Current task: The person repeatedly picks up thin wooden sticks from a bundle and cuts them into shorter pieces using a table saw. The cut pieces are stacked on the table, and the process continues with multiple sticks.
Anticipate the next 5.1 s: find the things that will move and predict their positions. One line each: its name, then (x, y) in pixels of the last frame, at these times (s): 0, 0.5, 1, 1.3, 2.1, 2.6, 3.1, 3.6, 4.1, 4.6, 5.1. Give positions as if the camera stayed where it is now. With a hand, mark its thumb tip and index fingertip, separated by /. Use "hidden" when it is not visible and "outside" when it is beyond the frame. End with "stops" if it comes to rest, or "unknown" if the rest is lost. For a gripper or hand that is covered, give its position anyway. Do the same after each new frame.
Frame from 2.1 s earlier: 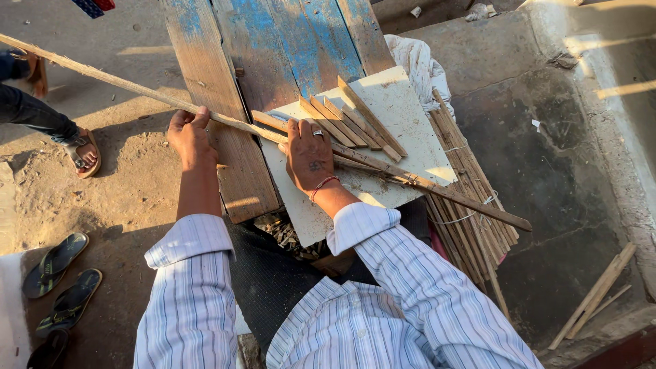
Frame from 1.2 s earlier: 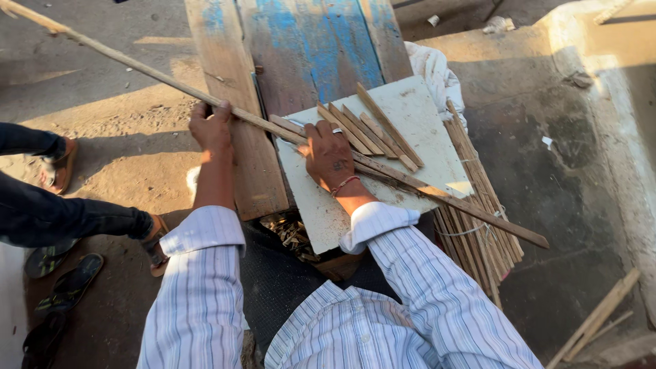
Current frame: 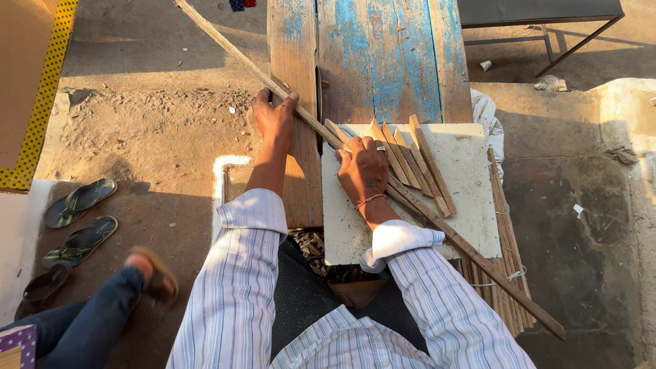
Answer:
long thin wooden stick: (282, 94) (277, 86) (266, 73) (223, 73) (208, 103) (209, 94) (207, 94) (207, 93) (209, 95) (229, 102) (228, 100)
white sliding board with wooden guide: (410, 192) (408, 185) (406, 174) (407, 178) (412, 196) (412, 196) (408, 200) (408, 200) (409, 200) (408, 196) (407, 189)
short cut wooden piece: hidden hidden hidden (367, 156) (351, 170) (346, 153) (338, 153) (337, 153) (336, 152) (335, 146) (333, 138)
left hand: (297, 93)/(268, 85) (295, 87)/(265, 81) (291, 76)/(264, 73) (271, 128)/(262, 123) (269, 157)/(254, 152) (268, 158)/(256, 154) (265, 160)/(253, 154) (264, 162)/(255, 157) (264, 159)/(256, 156) (273, 157)/(264, 155) (272, 157)/(267, 157)
right hand: (342, 152)/(354, 140) (340, 145)/(352, 136) (339, 133)/(351, 127) (348, 145)/(354, 128) (409, 174)/(413, 174) (365, 181)/(375, 165) (333, 160)/(348, 152) (331, 158)/(349, 153) (334, 157)/(348, 150) (336, 151)/(349, 140) (335, 145)/(348, 134)

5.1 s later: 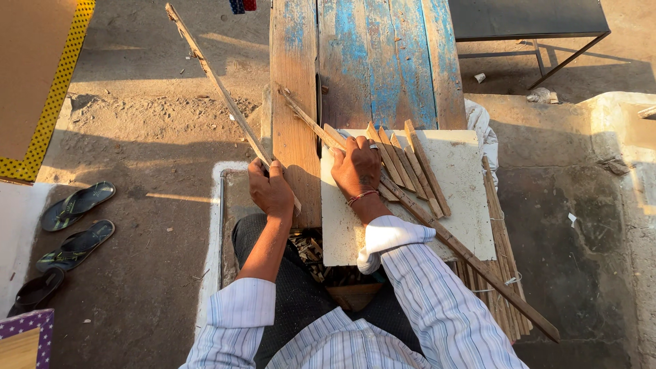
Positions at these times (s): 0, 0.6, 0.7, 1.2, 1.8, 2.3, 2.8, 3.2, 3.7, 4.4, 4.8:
long thin wooden stick: (232, 107) (233, 106) (232, 106) (218, 102) (262, 87) (254, 140) (268, 129) (272, 123) (276, 118) (277, 122) (287, 113)
white sliding board with wooden guide: (406, 195) (404, 190) (405, 189) (404, 188) (409, 200) (409, 200) (409, 200) (409, 200) (412, 205) (413, 210) (406, 209)
short cut wooden piece: (334, 145) (335, 139) (336, 138) (359, 159) (401, 194) (430, 179) stops
left hand: (274, 163)/(268, 162) (275, 161)/(264, 159) (276, 160)/(263, 158) (266, 153)/(259, 152) (284, 131)/(267, 124) (298, 199)/(293, 191) (248, 108)/(257, 108) (263, 108)/(258, 99) (279, 106)/(268, 106) (282, 110)/(269, 110) (296, 105)/(273, 97)
right hand: (336, 151)/(349, 141) (335, 145)/(347, 138) (335, 144)/(347, 137) (336, 142)/(352, 135) (404, 190)/(403, 185) (368, 215)/(370, 203) (380, 229)/(381, 216) (393, 208)/(399, 200) (342, 171)/(356, 157) (341, 176)/(355, 165) (339, 166)/(350, 157)

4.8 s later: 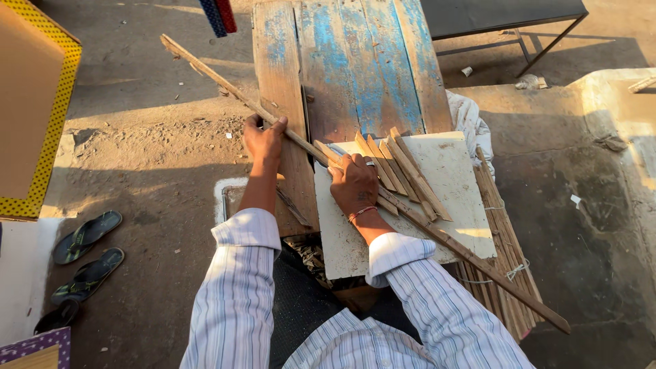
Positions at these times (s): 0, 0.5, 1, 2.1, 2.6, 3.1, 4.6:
long thin wooden stick: (277, 123) (274, 114) (274, 110) (247, 153) (244, 152) (233, 155) (243, 154)
white sliding board with wooden guide: (402, 203) (400, 192) (399, 189) (409, 202) (409, 202) (409, 202) (400, 197)
short cut wooden piece: hidden hidden hidden (377, 201) (356, 182) (345, 181) (345, 170)
left hand: (285, 114)/(263, 109) (284, 108)/(260, 104) (283, 104)/(259, 101) (280, 176)/(266, 174) (278, 178)/(262, 177) (272, 180)/(258, 183) (274, 177)/(265, 178)
right hand: (332, 168)/(342, 159) (332, 161)/(342, 151) (330, 157)/(342, 145) (382, 185)/(398, 139) (381, 205)/(382, 203) (327, 180)/(340, 157) (329, 161)/(338, 150)

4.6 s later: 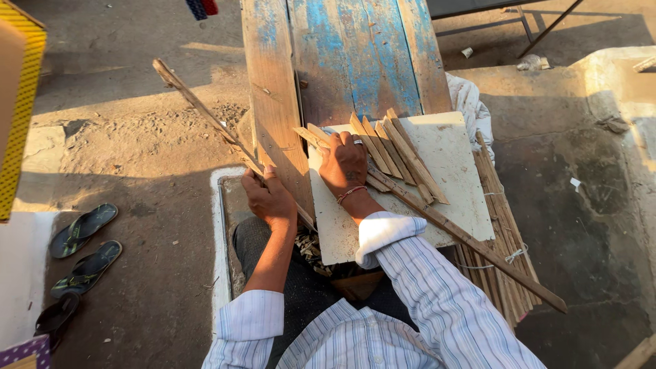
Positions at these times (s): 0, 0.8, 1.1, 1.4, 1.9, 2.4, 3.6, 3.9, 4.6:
long thin wooden stick: (234, 144) (235, 145) (236, 146) (238, 145) (238, 144) (164, 112) (303, 158) (302, 148) (288, 138)
white sliding board with wooden guide: (397, 186) (396, 177) (397, 175) (399, 181) (395, 168) (404, 190) stops
short cut wooden piece: (340, 159) (341, 152) (340, 149) (342, 154) (347, 144) (377, 189) (407, 179) stops
left hand: (267, 167)/(258, 168) (266, 169)/(258, 170) (267, 168)/(258, 169) (269, 166)/(259, 168) (267, 163)/(258, 165) (214, 91)/(204, 103) (244, 119)/(229, 118) (250, 111)/(239, 106) (244, 106)/(234, 102)
right hand: (324, 150)/(332, 138) (322, 142)/(332, 130) (323, 140)/(331, 128) (324, 145)/(333, 134) (322, 132)/(332, 120) (364, 178)/(358, 172) (386, 209)/(383, 198) (372, 201)/(377, 185) (340, 177)/(345, 148)

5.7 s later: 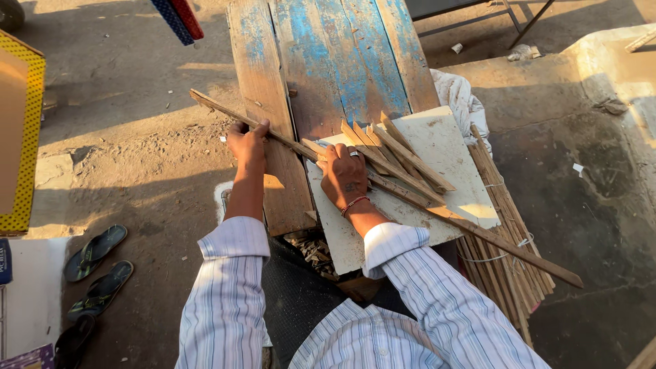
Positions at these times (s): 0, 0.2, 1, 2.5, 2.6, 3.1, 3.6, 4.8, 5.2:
long thin wooden stick: (282, 138) (283, 135) (277, 122) (346, 169) (345, 166) (333, 162) (332, 160) (332, 152) (328, 148)
white sliding board with wooden guide: (399, 189) (396, 190) (389, 177) (398, 184) (398, 184) (396, 186) (398, 186) (393, 181) (391, 177)
left hand: (266, 117)/(253, 115) (265, 114)/(249, 110) (263, 104)/(247, 102) (309, 250)/(309, 245) (289, 232)/(288, 231) (276, 186)/(264, 180) stops
right hand: (323, 164)/(329, 153) (322, 161)/(327, 148) (316, 150)/(323, 139) (355, 174)/(357, 172) (355, 175)/(356, 172) (319, 160)/(326, 142) (318, 160)/(326, 146) (315, 149)/(321, 136) (314, 145)/(321, 134)

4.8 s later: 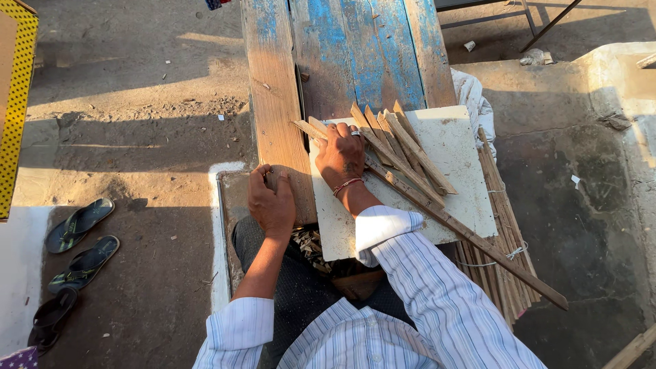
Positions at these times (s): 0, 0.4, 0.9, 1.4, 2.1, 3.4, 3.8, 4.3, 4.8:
long thin wooden stick: (338, 146) (335, 141) (345, 134) (353, 173) (364, 208) (410, 174) stops
white sliding board with wooden guide: (400, 181) (398, 177) (399, 166) (408, 198) stops
short cut wooden piece: (421, 154) (421, 154) (421, 154) (421, 154) (421, 154) (423, 149) (444, 145) (470, 132) (443, 134)
left hand: (281, 174)/(268, 170) (281, 173)/(268, 168) (277, 168)/(266, 165) (285, 149)/(272, 127) (357, 198)/(357, 183) (292, 180)/(289, 170) stops
right hand: (321, 141)/(329, 127) (321, 137)/(329, 125) (320, 125)/(328, 115) (353, 179)/(352, 168) (367, 223)/(369, 205) (423, 162)/(426, 154) (431, 157)/(433, 151) (447, 143)/(459, 131) (444, 153)/(450, 142)

